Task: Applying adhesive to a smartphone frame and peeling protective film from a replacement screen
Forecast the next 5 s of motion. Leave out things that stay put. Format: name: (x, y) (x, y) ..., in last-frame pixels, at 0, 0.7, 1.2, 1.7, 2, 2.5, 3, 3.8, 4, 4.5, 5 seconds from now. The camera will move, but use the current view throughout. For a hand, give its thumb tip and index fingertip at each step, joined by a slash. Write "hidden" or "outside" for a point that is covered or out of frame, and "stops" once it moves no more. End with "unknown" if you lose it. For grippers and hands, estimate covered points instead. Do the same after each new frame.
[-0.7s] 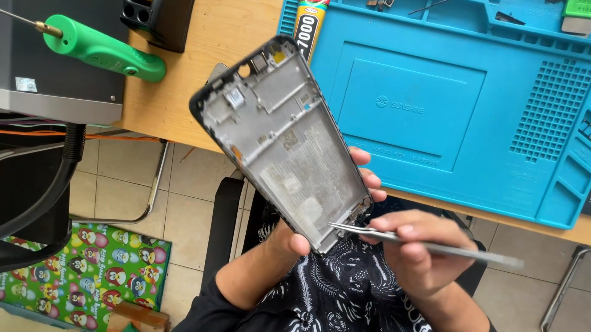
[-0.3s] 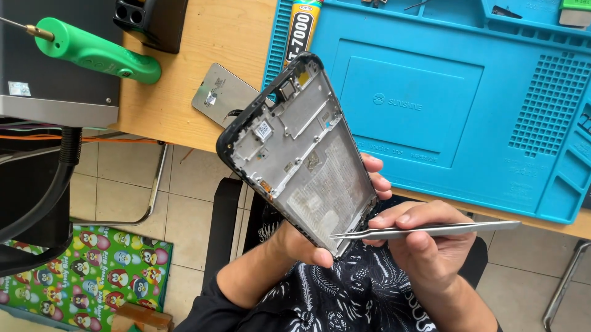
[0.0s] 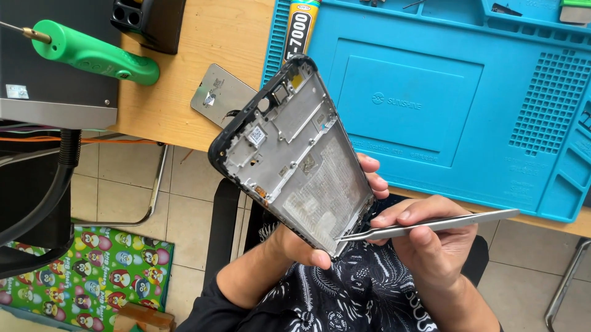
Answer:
black smartphone frame with silver interior: (293, 157) (330, 165) (342, 156) (291, 141) (296, 149) (315, 163) (285, 194) (284, 213) (305, 209) (294, 188) (299, 167)
metal tweezers: (428, 225) (435, 216) (459, 201) (556, 190) (481, 103) (494, 107) stops
translucent plastic film: (323, 194) (351, 195) (357, 193) (314, 176) (320, 181) (334, 179) (315, 198) (314, 204) (331, 202) (328, 193) (326, 181)
left hand: (321, 262)/(366, 161) (343, 263)/(375, 164) (357, 255)/(371, 152) (317, 237)/(343, 142) (325, 242)/(338, 139) (344, 235)/(345, 137) (319, 182)/(321, 128) (307, 166)/(306, 121) (339, 223)/(334, 137) (337, 238)/(327, 146) (343, 225)/(326, 137)
right hand: (419, 230)/(404, 218) (428, 219)/(409, 215) (470, 201)/(446, 200) (582, 178)/(549, 165) (480, 115)/(494, 100) (362, 254)/(355, 199) (358, 239)/(346, 217) (374, 247)/(345, 224) (367, 247)/(346, 229) (357, 215)/(351, 214) (345, 215)/(349, 194)

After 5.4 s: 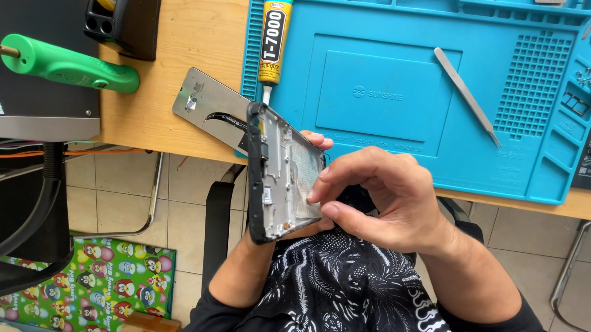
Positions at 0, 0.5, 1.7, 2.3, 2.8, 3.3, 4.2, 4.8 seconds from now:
black smartphone frame with silver interior: (285, 175) (287, 159) (279, 157) (284, 148) (279, 158) (282, 161) (297, 168) (349, 181)
translucent plastic film: (305, 183) (311, 173) (296, 165) (310, 171) (337, 158) (333, 155) (340, 167) (376, 168)
left hand: (326, 222)/(306, 137) (325, 223)/(314, 137) (331, 187)/(306, 131) (326, 217)/(306, 132) (327, 230)/(311, 138) (331, 236)/(342, 144) (335, 244)/(313, 136) (359, 247)/(297, 135)
right hand: (323, 209)/(326, 174) (329, 198)/(357, 186) (303, 197)/(313, 199) (333, 175)/(337, 168) (359, 169)/(372, 135) (368, 140)/(348, 150) (346, 256)/(334, 180) (378, 234)/(368, 179)

